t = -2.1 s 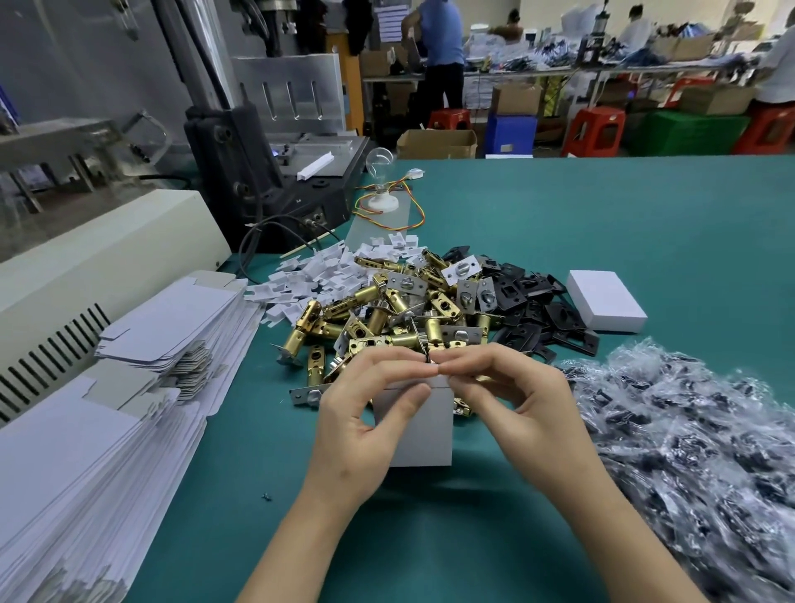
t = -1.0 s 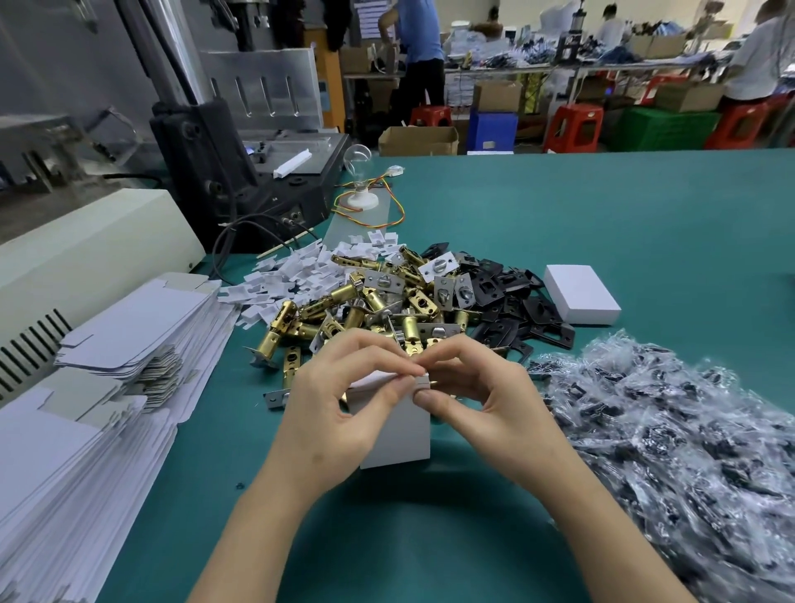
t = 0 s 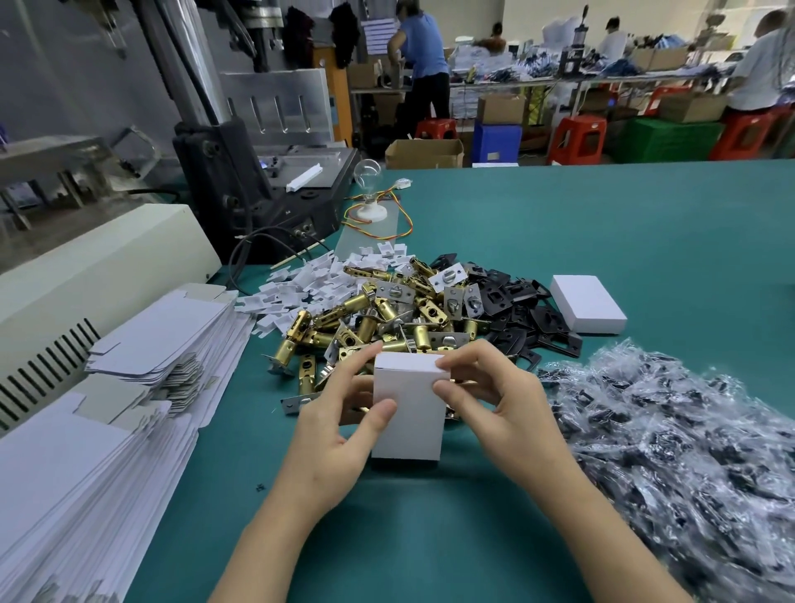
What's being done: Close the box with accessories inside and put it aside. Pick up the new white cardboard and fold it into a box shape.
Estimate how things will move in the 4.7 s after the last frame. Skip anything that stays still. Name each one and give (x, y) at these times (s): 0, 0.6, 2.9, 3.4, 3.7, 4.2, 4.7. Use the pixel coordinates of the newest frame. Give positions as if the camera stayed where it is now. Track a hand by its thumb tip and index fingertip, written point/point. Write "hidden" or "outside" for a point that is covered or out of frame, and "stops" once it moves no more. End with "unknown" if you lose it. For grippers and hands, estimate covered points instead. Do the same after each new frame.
white cardboard box: (409, 407) (394, 384) (593, 290) stops
white cardboard box: (161, 329) (161, 329) (160, 330) (155, 331) (166, 264) (388, 359) (392, 380)
left hand: (393, 400)/(386, 343) (378, 376)/(345, 350) unknown
right hand: (437, 385)/(441, 371) (363, 438)/(398, 349) (221, 346)/(178, 336) (232, 335)/(197, 327) (232, 270)/(229, 268) (431, 329)/(427, 326) (422, 339)/(435, 298)

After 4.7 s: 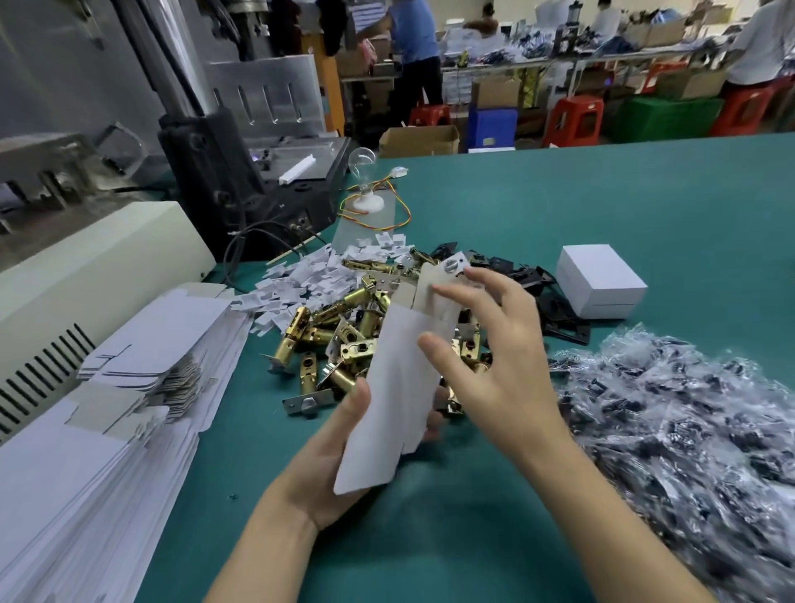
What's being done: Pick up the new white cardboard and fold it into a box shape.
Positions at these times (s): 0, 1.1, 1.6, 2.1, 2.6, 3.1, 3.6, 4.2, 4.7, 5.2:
white cardboard box: (397, 379) (407, 383) (403, 388) (409, 407) (418, 418) (436, 435) (431, 447) (422, 465) (428, 475) (438, 483)
left hand: (371, 368)/(422, 366) (384, 368)/(400, 364) (359, 357)/(370, 342) (358, 357)/(355, 324) (369, 365)/(382, 344) (377, 376)/(360, 331) (377, 370)/(394, 351) (365, 361)/(385, 357) (375, 371)/(393, 358) (383, 379)/(403, 366)
right hand: (428, 334)/(439, 289) (430, 337)/(422, 322) (421, 327)/(413, 296) (418, 338)/(409, 313) (422, 341)/(419, 346) (421, 343)/(433, 332) (424, 341)/(422, 351) (399, 391)/(401, 345) (396, 398)/(397, 342) (400, 398)/(400, 351)

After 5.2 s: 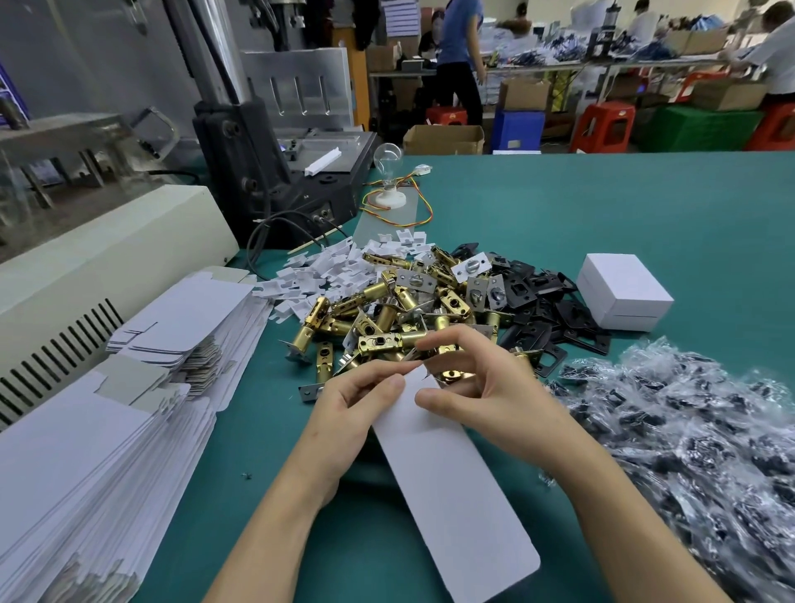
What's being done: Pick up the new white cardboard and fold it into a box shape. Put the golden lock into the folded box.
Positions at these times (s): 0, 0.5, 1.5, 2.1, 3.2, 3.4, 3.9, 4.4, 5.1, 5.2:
white cardboard box: (450, 480) (446, 486) (462, 469) (412, 404) (450, 420) (450, 421) (440, 406) (444, 411) (449, 421) (449, 420)
golden door latch: (390, 341) (390, 341) (390, 341) (390, 341) (390, 341) (370, 339) (471, 240) (456, 343) (461, 375) (461, 379)
left hand: (400, 373)/(421, 362) (406, 375)/(413, 381) (401, 373)/(419, 361) (380, 370)/(395, 391) (444, 444)/(443, 414) (445, 444)/(444, 414) (443, 420)/(432, 390) (444, 421)/(434, 389) (451, 431)/(444, 406) (449, 431)/(444, 398)
right hand: (417, 393)/(419, 346) (408, 404)/(413, 363) (434, 362)/(445, 363) (425, 416)/(413, 362) (362, 360)/(345, 326) (367, 354)/(349, 337) (463, 204)/(484, 190) (441, 308)/(481, 300) (444, 356)/(452, 353) (430, 353)/(448, 351)

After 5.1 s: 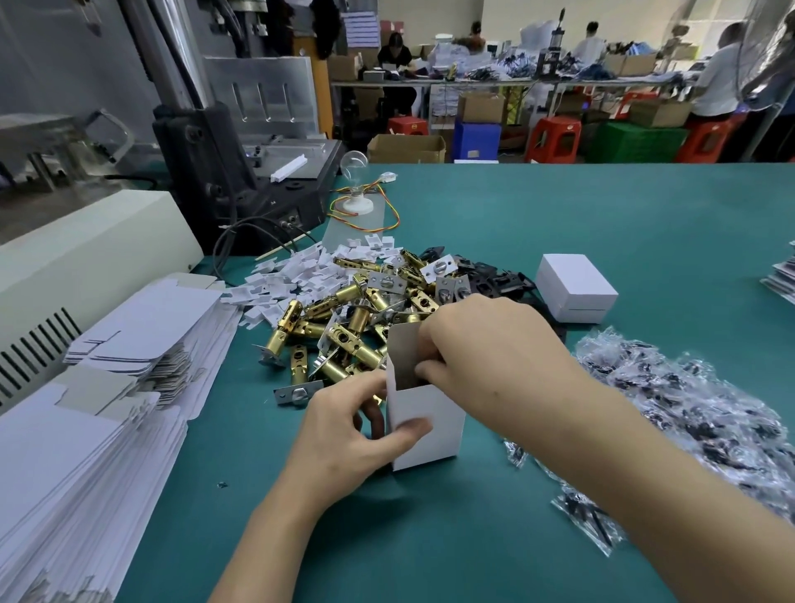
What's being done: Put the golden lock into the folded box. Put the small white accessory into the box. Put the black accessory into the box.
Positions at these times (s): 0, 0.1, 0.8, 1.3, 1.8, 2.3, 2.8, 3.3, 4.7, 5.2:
white cardboard box: (425, 410) (425, 410) (433, 409) (429, 398) (436, 403) (426, 394) (421, 406) (423, 395) stops
golden door latch: (434, 364) (434, 368) (437, 391) (437, 391) (437, 391) hidden hidden hidden hidden hidden
small white plastic accessory: hidden hidden hidden hidden (299, 238) (408, 290) hidden hidden hidden hidden
black strike plate: hidden hidden hidden hidden hidden hidden hidden hidden (426, 249) (424, 288)
left hand: (427, 420)/(419, 397) (425, 420)/(419, 389) (432, 457)/(431, 413) (428, 447)/(421, 402) (430, 455)/(426, 411) (429, 436)/(427, 388) stops
right hand: (418, 349)/(426, 346) (405, 346)/(421, 344) (338, 273)/(341, 277) (321, 293)/(316, 295) (318, 246)/(313, 246) (426, 275)/(414, 274) (405, 355)/(383, 354) (508, 304)/(499, 295) (459, 238)/(442, 238) (425, 278)/(428, 274)

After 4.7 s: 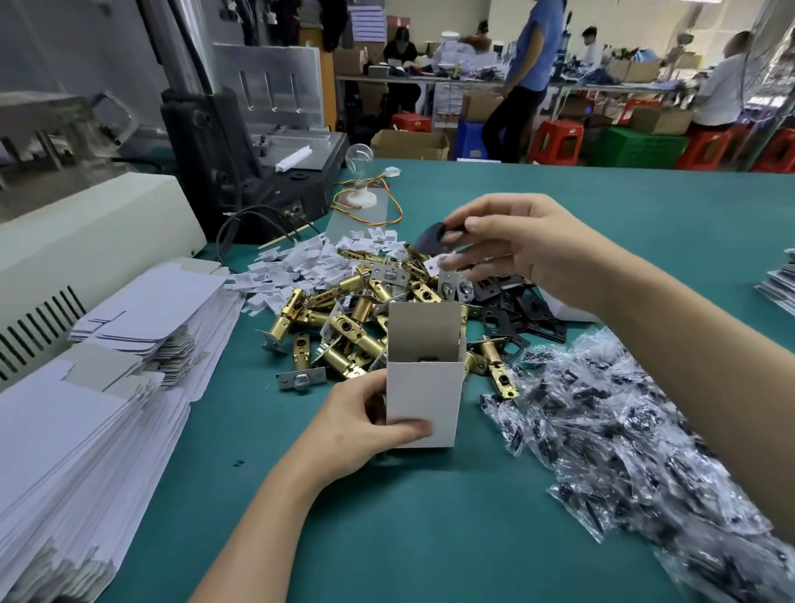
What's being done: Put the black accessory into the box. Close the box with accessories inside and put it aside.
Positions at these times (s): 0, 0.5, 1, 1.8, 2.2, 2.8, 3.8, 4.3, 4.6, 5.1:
white cardboard box: (425, 385) (428, 384) (427, 386) (424, 386) (424, 380) (423, 382) (421, 389) (418, 388) (413, 383) (410, 378)
black strike plate: (434, 240) (432, 276) (435, 326) hidden hidden hidden hidden hidden hidden hidden
small clear bag of screws: hidden hidden hidden hidden hidden (523, 430) (412, 339) (403, 344) hidden hidden
left hand: (430, 424)/(427, 377) (431, 425)/(430, 374) (430, 421)/(421, 370) (431, 423)/(425, 375) (429, 422)/(422, 372) (429, 423)/(424, 372) (430, 418)/(421, 377) (427, 420)/(420, 377) (421, 396)/(405, 348) (401, 364)/(381, 313)
right hand: (466, 230)/(450, 229) (433, 266)/(436, 264) (419, 320)/(410, 307) (430, 336)/(394, 321) (498, 341)/(488, 338) (499, 442)/(492, 419) (415, 335)/(404, 317) (408, 337)/(402, 316) (410, 339)/(395, 317) (442, 321)/(438, 321)

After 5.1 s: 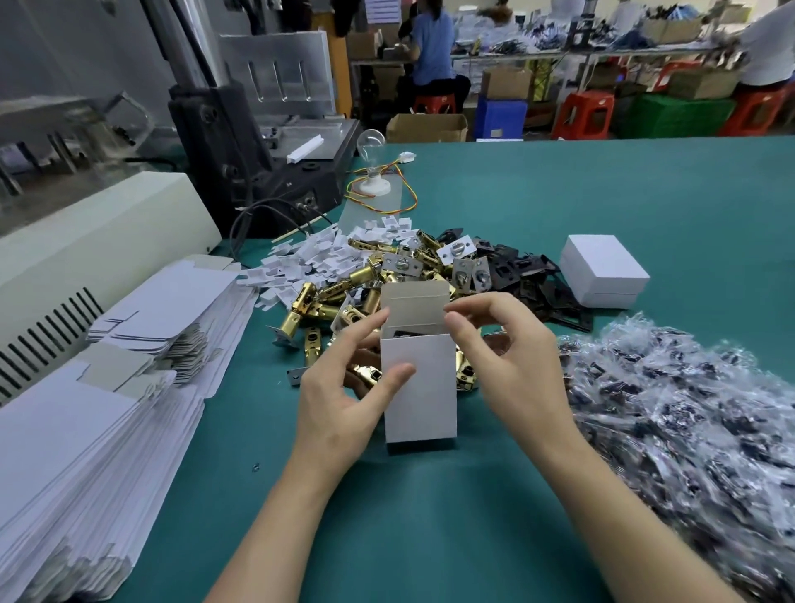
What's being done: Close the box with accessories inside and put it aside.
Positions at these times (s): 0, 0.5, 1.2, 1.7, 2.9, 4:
white cardboard box: (419, 375) (420, 389) stops
left hand: (410, 361)/(387, 307) (381, 348)/(395, 364) (393, 349)/(385, 320) (393, 349)/(400, 346) (390, 354)/(403, 351) (398, 349)/(411, 336)
right hand: (452, 314)/(448, 314) (456, 333)/(436, 363) (452, 338)/(434, 321) (436, 350)/(428, 341) (441, 351)/(426, 345) (446, 357)/(427, 344)

